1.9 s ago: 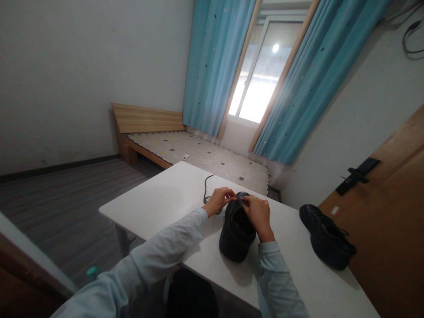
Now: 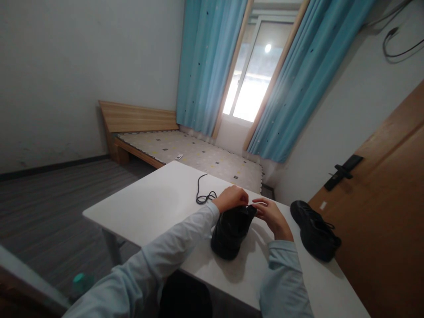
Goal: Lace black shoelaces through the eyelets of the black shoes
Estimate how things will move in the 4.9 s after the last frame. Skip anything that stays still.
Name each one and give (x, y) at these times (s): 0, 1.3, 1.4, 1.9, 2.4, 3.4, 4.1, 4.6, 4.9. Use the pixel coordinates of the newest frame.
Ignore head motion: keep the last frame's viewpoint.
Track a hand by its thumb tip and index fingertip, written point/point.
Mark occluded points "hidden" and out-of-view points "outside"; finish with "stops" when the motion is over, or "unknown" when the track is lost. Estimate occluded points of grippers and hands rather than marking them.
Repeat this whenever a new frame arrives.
black shoelace: (205, 196) (205, 195) (205, 195) (213, 197) (217, 200) (215, 200) (218, 207) (240, 201) (241, 202)
left hand: (245, 203)/(247, 204) (245, 203)/(248, 201) (246, 203)/(248, 201) (211, 184)/(209, 179) (208, 187)/(207, 184) (223, 185)/(223, 182) (242, 191)/(243, 187) (246, 196)/(243, 198) (246, 197)/(246, 200)
right hand: (252, 206)/(254, 202) (245, 202)/(247, 210) (245, 203)/(247, 210) (252, 202)/(253, 207) (278, 191)/(273, 196) (268, 188)/(263, 192) (250, 191)/(247, 195) stops

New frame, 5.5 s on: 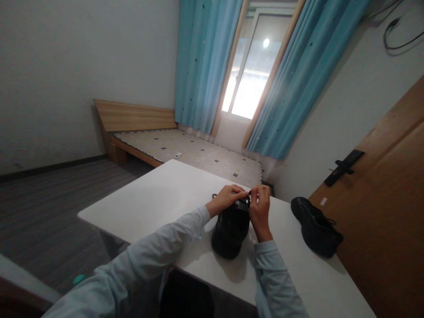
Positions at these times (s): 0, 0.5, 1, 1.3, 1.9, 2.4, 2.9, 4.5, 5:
black shoelace: (241, 200) (240, 200) (241, 192) (244, 193) (249, 194) (244, 179) (250, 170) (212, 199) (210, 197)
left hand: (249, 194)/(249, 199) (250, 198)/(248, 200) (247, 185)/(243, 188) (250, 186)/(247, 189) (263, 162)/(260, 168) (268, 139)/(264, 144) (282, 92)/(279, 100) (227, 175)/(226, 176) (213, 163)/(213, 163)
right hand: (255, 189)/(251, 195) (250, 189)/(248, 194) (235, 204)/(237, 189) (234, 201)/(237, 186) (233, 203)/(245, 188) (234, 202)/(246, 189) (234, 203)/(246, 190) (234, 203)/(240, 195) (234, 204)/(235, 200)

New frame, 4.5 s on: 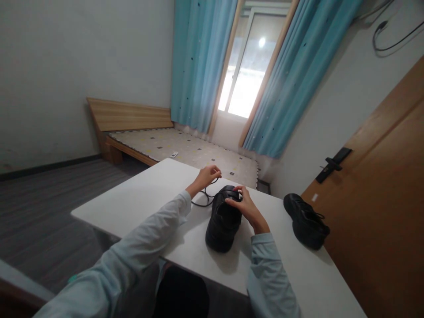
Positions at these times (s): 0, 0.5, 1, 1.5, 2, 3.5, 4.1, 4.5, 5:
black shoelace: (206, 196) (204, 195) (205, 202) (206, 203) (207, 203) (221, 190) (237, 196) (240, 199) (237, 194)
left hand: (220, 173)/(220, 174) (207, 162)/(207, 161) (221, 195)/(222, 194) (221, 196)/(223, 194) (222, 196)/(224, 193) (222, 185)/(222, 180) (235, 203)/(242, 196) (237, 201)/(243, 203) (237, 196)/(240, 200)
right hand: (226, 199)/(233, 192) (226, 200)/(228, 197) (226, 201)/(226, 196) (229, 195)/(226, 195) (229, 199)/(225, 196) (251, 186)/(250, 188) (263, 182)/(261, 187) (254, 182)/(252, 188) (269, 182)/(268, 186)

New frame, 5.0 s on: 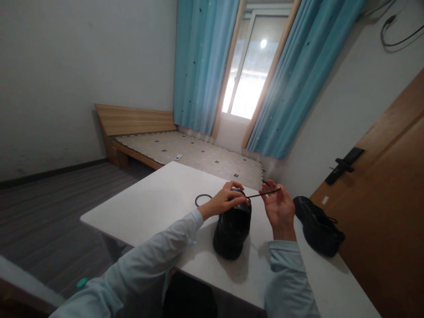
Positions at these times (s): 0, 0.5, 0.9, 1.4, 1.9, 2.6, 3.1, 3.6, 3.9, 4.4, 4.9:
black shoelace: (246, 198) (246, 198) (247, 201) (242, 200) (243, 202) (239, 199) (239, 199) (234, 197) (235, 193) (228, 195) (226, 194)
left hand: (246, 200)/(249, 204) (243, 210)/(246, 207) (242, 211)/(240, 209) (241, 211)/(241, 209) (242, 209)/(243, 207) (242, 204)/(242, 201) (243, 207)/(243, 203) (239, 192)/(237, 192) (231, 178)/(228, 180) (225, 171)/(222, 174) (218, 167)/(215, 169)
right hand: (280, 185)/(278, 189) (299, 186)/(297, 191) (316, 193)/(315, 200) (256, 197)/(254, 199) (245, 201)/(244, 200) (243, 194)/(241, 199) (243, 193)/(241, 199) (239, 199)/(241, 190) (234, 208)/(240, 190) (236, 209)/(240, 192) (236, 210)/(239, 195)

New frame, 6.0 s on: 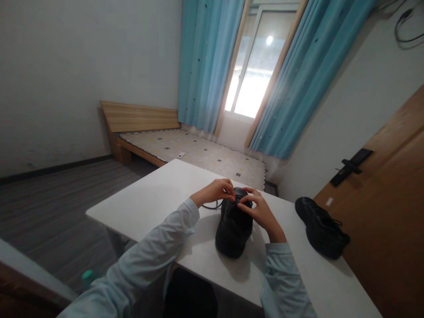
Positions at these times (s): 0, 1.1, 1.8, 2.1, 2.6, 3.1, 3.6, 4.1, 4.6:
black shoelace: (228, 201) (228, 198) (240, 201) (240, 202) (238, 203) (239, 205) (235, 202) (224, 203) (223, 203)
left hand: (237, 201)/(236, 200) (236, 188)/(236, 189) (238, 212)/(243, 197) (238, 212)/(243, 197) (241, 202)/(243, 198) (243, 196)/(244, 206) (240, 190)/(241, 204) (217, 202)/(223, 200) (214, 205)/(217, 203)
right hand: (238, 205)/(238, 204) (240, 203)/(240, 205) (256, 193)/(256, 199) (255, 196)/(253, 202) (249, 199)/(248, 200) (242, 194)/(243, 193) (244, 194)/(245, 195) (259, 189)/(258, 190) (257, 190)/(256, 191)

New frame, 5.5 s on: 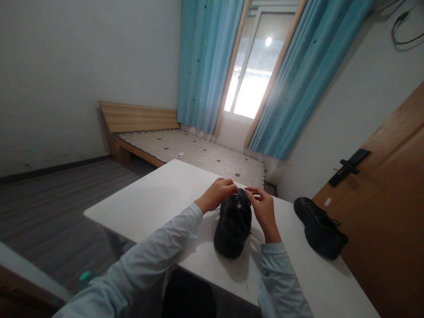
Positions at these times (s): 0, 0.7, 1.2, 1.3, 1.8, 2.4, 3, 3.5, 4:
black shoelace: (235, 200) (237, 199) (249, 188) (249, 189) (247, 196) (247, 198) (244, 200) stops
left hand: (236, 193)/(237, 192) (242, 194)/(240, 195) (249, 206)/(253, 202) (248, 206)/(251, 203) (247, 204)/(246, 205) (247, 204)/(244, 204) (245, 197)/(244, 197) (244, 201)/(242, 201) (243, 200)/(242, 200)
right hand: (247, 191)/(245, 190) (243, 193)/(243, 195) (268, 189)/(269, 189) (266, 191)/(268, 191) (253, 201)/(255, 202) (251, 203)/(254, 205) (249, 203)/(253, 205) stops

